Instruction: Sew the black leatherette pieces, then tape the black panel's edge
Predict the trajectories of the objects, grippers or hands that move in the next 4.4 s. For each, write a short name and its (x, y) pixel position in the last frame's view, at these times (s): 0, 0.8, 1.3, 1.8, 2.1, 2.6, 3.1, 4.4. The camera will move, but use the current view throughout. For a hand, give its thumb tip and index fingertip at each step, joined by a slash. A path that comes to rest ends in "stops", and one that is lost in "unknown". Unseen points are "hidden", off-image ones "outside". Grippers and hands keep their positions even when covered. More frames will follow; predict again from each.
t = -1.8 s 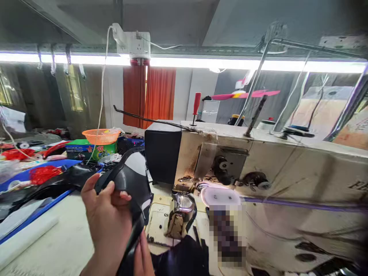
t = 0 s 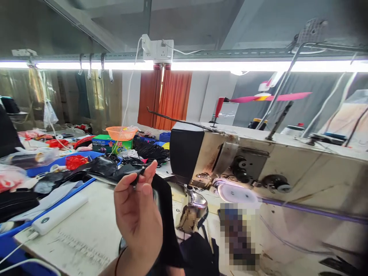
black leatherette piece: (158, 207) (159, 230) (158, 233) (159, 235) (157, 235) (158, 234) (158, 231) (155, 232)
left hand: (150, 180)/(136, 175) (195, 225)/(200, 213) (202, 237)/(199, 237) (200, 242)/(206, 247) (206, 238)/(208, 237) (197, 245)/(204, 241) (195, 229)/(200, 230) (190, 230)/(198, 232)

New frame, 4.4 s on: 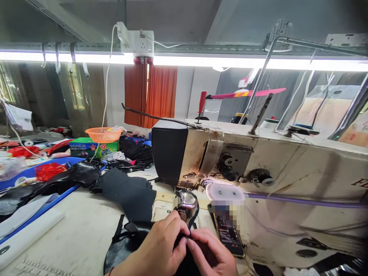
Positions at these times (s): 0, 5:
black leatherette piece: (141, 245) (169, 211)
left hand: (179, 236)/(187, 236) (181, 218)/(177, 204)
right hand: (189, 238)/(186, 238) (191, 209)/(187, 200)

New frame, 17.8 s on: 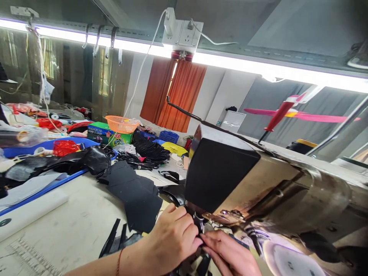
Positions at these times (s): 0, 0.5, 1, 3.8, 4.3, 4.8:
black leatherette piece: (184, 257) (188, 249) (192, 232) (136, 239) (168, 275) outside
left hand: (201, 233)/(193, 238) (198, 239)/(198, 236) (202, 243)/(196, 245) (160, 273)/(181, 240) outside outside
right hand: (207, 247)/(196, 239) (207, 243)/(201, 240) (210, 243)/(203, 233) outside/(162, 256) unknown

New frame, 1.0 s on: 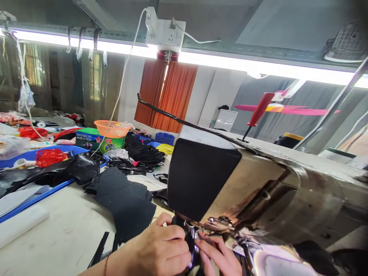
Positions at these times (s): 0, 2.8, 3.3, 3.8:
black leatherette piece: (183, 242) (112, 261) outside outside
left hand: (191, 255)/(186, 258) outside/(157, 263) outside outside
right hand: (204, 251)/(196, 241) outside/(148, 275) unknown

